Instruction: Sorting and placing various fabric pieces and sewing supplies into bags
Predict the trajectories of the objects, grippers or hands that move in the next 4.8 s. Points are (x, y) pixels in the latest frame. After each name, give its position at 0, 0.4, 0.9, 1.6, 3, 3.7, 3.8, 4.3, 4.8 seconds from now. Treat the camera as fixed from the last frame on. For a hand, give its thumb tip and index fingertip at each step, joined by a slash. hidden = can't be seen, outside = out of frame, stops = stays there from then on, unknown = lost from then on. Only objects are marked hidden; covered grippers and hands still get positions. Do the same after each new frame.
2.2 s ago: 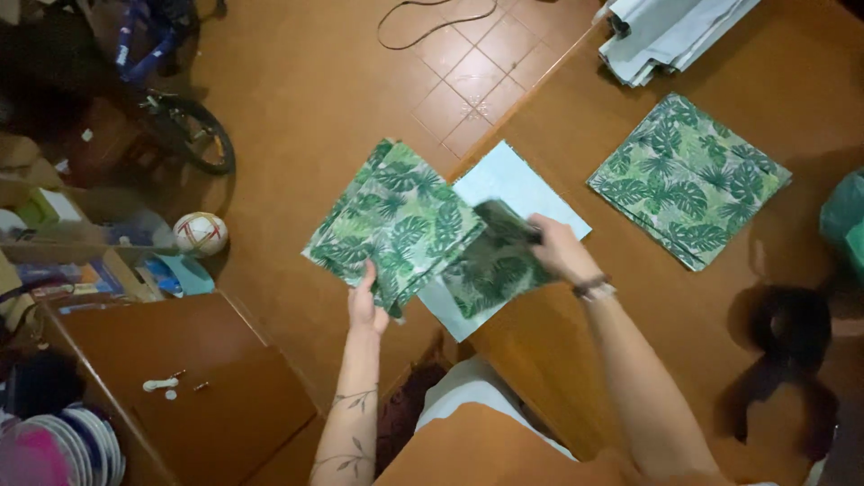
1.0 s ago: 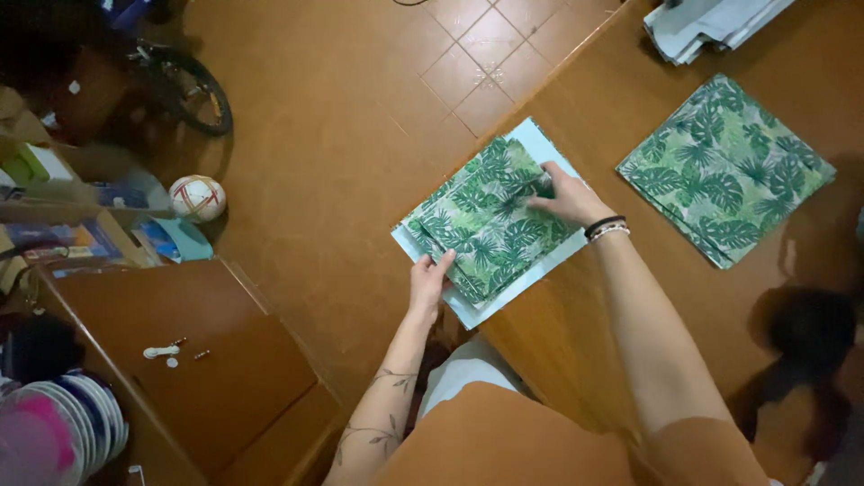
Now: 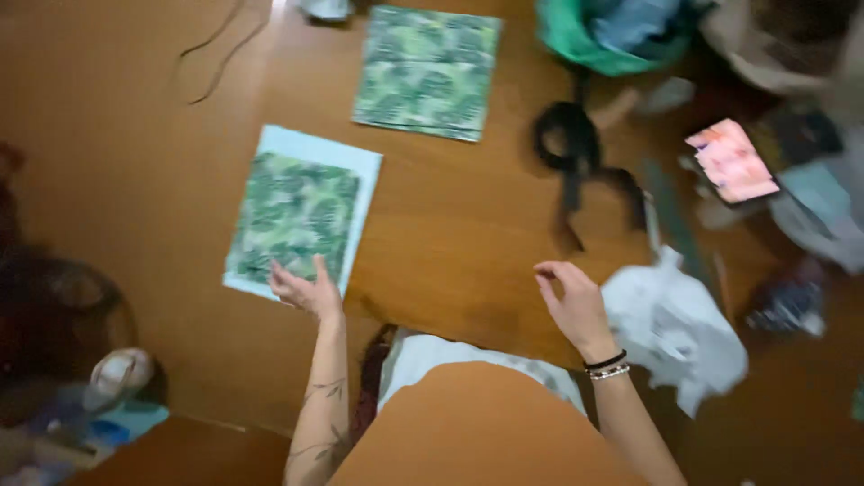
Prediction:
white plastic bag: (675, 328) (675, 328) (671, 327) (639, 338) (337, 113) (328, 61) stops
coiled black strap: (566, 138) (566, 138) (566, 138) (566, 138) (566, 138) (566, 138) (567, 136) (533, 197) (507, 235)
short dark strip: (618, 185) (618, 185) (618, 185) (618, 185) (602, 179) (625, 173) (637, 157) (667, 160) (667, 160)
left hand: (323, 258)/(278, 261) (566, 301)/(572, 293) (610, 337)/(614, 334) (600, 324)/(590, 276) (341, 76)/(326, 58) (556, 128)/(530, 101) (555, 141)/(539, 115) (512, 202)/(524, 190) (507, 243)/(507, 223)
right hand: (540, 278)/(535, 271) (753, 341)/(755, 337) (649, 340)/(706, 313) (639, 342)/(649, 310) (629, 179)/(625, 168) (666, 166)/(669, 156) (688, 162)/(704, 148) (559, 189)/(570, 157) (593, 228)/(583, 215)

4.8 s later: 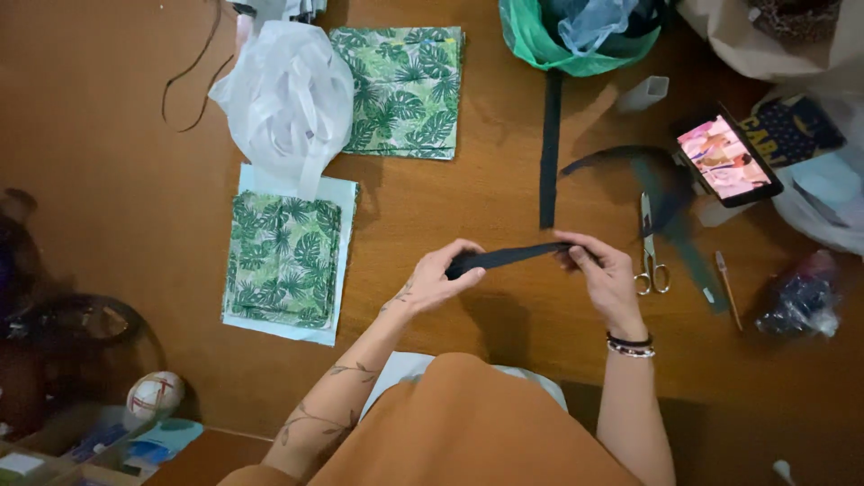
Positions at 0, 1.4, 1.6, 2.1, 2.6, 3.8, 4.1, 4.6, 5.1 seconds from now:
coiled black strap: (486, 259) (462, 269) stops
small blue plastic bag: (594, 22) outside (580, 15) (538, 61) (556, 69) (453, 286) (481, 311) (481, 280) (492, 276)
left hand: (482, 274)/(481, 251) (507, 109)/(505, 92) (546, 35)/outside (546, 89)/(513, 84) (556, 130)/(542, 136) (477, 382)/(407, 250) (487, 281)/(488, 255) (476, 257)/(480, 263) (503, 272)/(499, 264)
right hand: (570, 248)/(559, 234) (609, 14)/outside (548, 58)/(538, 43) (579, 69)/(560, 28) (575, 80)/(613, 64) (449, 292)/(434, 299) (398, 385)/(416, 391) (547, 255)/(541, 258) (512, 246)/(511, 247)

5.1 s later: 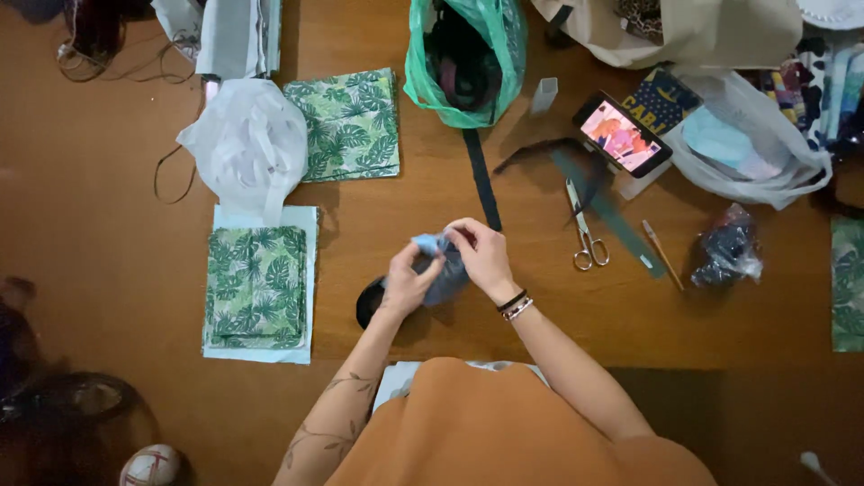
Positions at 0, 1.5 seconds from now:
small blue plastic bag: (440, 266) (353, 74)
left hand: (445, 257)/(441, 250) (345, 81)/(348, 85)
right hand: (446, 230)/(445, 230) (460, 65)/(455, 53)

